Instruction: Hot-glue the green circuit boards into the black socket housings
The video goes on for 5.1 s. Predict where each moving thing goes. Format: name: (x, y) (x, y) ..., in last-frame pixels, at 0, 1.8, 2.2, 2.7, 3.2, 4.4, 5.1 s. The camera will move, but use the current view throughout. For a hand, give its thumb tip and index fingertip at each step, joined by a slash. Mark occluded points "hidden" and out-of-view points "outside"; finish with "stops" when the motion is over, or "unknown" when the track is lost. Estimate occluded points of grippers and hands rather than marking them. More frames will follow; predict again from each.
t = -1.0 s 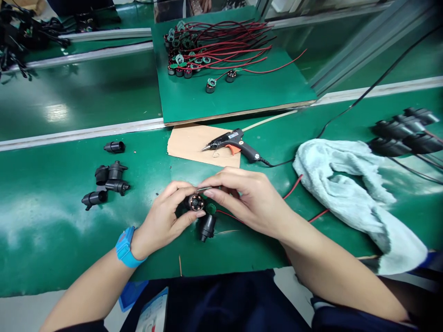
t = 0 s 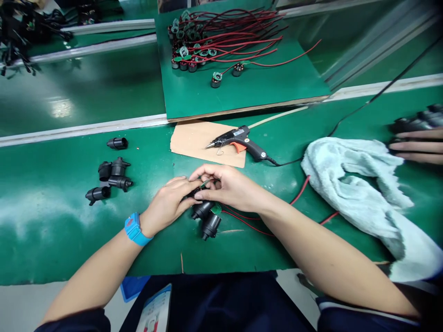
black socket housing: (118, 143) (118, 143) (125, 145) (159, 175) (180, 206) (183, 200) (172, 200)
green circuit board with coil and wires: (217, 79) (217, 79) (217, 79) (210, 84) (214, 216) (218, 191) (202, 193)
left hand: (200, 200)/(204, 183) (203, 194)/(200, 177) (124, 147)/(126, 141) (172, 174)/(166, 172) (198, 212)/(205, 197) (202, 209)/(194, 192) (196, 206)/(189, 189)
right hand: (197, 196)/(192, 183) (215, 185)/(206, 169) (256, 92)/(250, 93) (203, 92)/(203, 83) (207, 231)/(206, 207) (222, 191)/(221, 188) (197, 194)/(193, 190)

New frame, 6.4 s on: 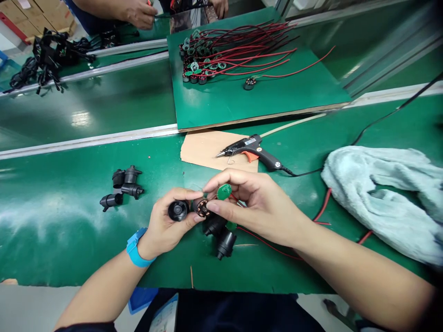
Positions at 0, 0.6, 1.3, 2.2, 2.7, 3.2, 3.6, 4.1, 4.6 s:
black socket housing: (178, 210) (180, 201) (200, 203) (197, 203) (196, 193) (200, 194) (204, 196) (211, 198) (188, 187)
green circuit board with coil and wires: (210, 202) (208, 194) (205, 200) (202, 200) (205, 186) (211, 191) (216, 190) (218, 194) (197, 175)
left hand: (203, 217)/(200, 197) (200, 208)/(192, 184) (206, 215)/(211, 193) (204, 212)/(206, 192) (202, 199)/(203, 185) (197, 208)/(196, 202) (200, 209)/(202, 206) (202, 211)/(205, 208) (196, 197)/(192, 182)
right hand: (207, 207)/(205, 194) (218, 190)/(216, 186) (212, 193)/(200, 190) (212, 198)/(201, 190) (207, 192)/(198, 179) (208, 200)/(199, 186) (208, 204)/(198, 183) (205, 207)/(198, 188) (226, 182)/(215, 180)

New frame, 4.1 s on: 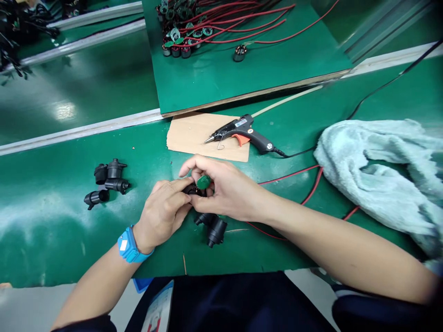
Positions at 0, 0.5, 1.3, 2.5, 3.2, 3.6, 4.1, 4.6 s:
black socket housing: (190, 191) (169, 179) (186, 184) stops
black socket housing: (116, 170) (116, 170) (133, 164) (163, 208) (166, 209) (166, 209) (164, 211) (162, 212)
green circuit board with coil and wires: (201, 184) (180, 164) (200, 173) stops
green circuit board with coil and wires: (240, 53) (240, 53) (241, 47) (181, 202) (194, 199) (181, 206) (203, 177) (200, 174)
left hand: (190, 201)/(191, 199) (184, 187)/(178, 172) (137, 167)/(131, 155) (192, 211)/(180, 190) (191, 215)/(188, 193) (194, 211)/(189, 194) (171, 184)/(165, 161) (169, 199)/(160, 188)
right hand: (191, 198)/(183, 178) (214, 169)/(203, 168) (244, 56)/(245, 37) (189, 219)/(179, 183) (188, 202)/(193, 198) (186, 205)/(184, 202) (203, 171)/(202, 172) (199, 169)/(200, 170)

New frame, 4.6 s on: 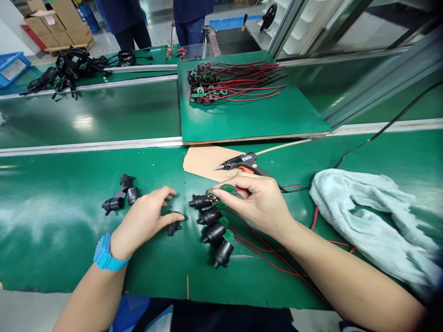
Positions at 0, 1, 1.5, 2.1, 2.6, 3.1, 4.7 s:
black socket housing: (173, 226) (197, 207) (196, 210) (194, 199) (202, 201) (194, 186) (200, 192)
black socket housing: (134, 196) (134, 196) (134, 196) (134, 196) (134, 196) (134, 196) (167, 209)
green circuit board with coil and wires: (219, 194) (222, 201) (203, 207) (202, 193) (216, 203) (206, 180) (209, 185)
left hand: (181, 214)/(173, 203) (198, 216)/(205, 196) (201, 218)/(206, 201) (196, 204)/(199, 190) (198, 215)/(212, 201) (202, 194)/(198, 181) (188, 208)/(200, 188)
right hand: (216, 190)/(215, 191) (217, 198)/(216, 201) (207, 205)/(204, 206) (207, 198)/(196, 184) (203, 213)/(204, 195) (220, 181)/(212, 175) (240, 198)/(215, 189)

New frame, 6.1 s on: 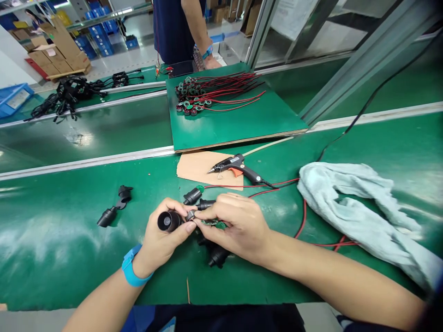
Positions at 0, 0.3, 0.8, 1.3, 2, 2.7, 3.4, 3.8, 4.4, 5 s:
black socket housing: (167, 221) (176, 217) (187, 217) (188, 217) (174, 212) (183, 209) (181, 192) stops
black socket housing: (125, 193) (125, 193) (125, 193) (125, 193) (125, 193) (125, 193) (122, 191) (138, 182) (133, 188) (163, 215)
green circuit board with coil and wires: (192, 216) (201, 202) (195, 216) (193, 211) (180, 209) (191, 201) (190, 187) stops
green circuit board with coil and wires: hidden hidden hidden hidden hidden hidden hidden (205, 108) (195, 132) (174, 189)
left hand: (195, 224)/(184, 218) (192, 218)/(186, 201) (199, 224)/(197, 208) (196, 226)/(192, 208) (181, 215)/(180, 202) (188, 215)/(188, 194) (135, 187)/(116, 183) (141, 185)/(137, 177) (125, 175)/(132, 179) (157, 192)/(182, 183)
right hand: (199, 218)/(199, 221) (207, 202)/(206, 201) (198, 215)/(194, 212) (201, 211)/(191, 202) (186, 218)/(177, 199) (193, 214)/(191, 195) (218, 167)/(216, 165) (206, 115)/(204, 105) unknown

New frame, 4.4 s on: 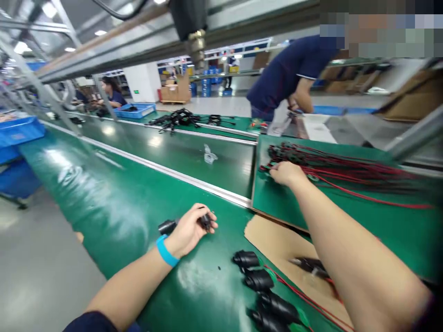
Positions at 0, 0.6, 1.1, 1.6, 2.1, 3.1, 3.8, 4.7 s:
black socket housing: (205, 221) (235, 291) outside (269, 323) (279, 329) (280, 317) outside (240, 314)
green circuit board with coil and wires: (298, 209) (275, 271) outside (277, 326) outside (353, 329) (284, 331) (237, 310)
left hand: (207, 208)/(206, 212) (253, 260)/(266, 259) outside/(285, 324) outside/(270, 310) (269, 331)/(264, 304) (265, 328)/(277, 295) outside/(294, 320) (229, 311)/(240, 298)

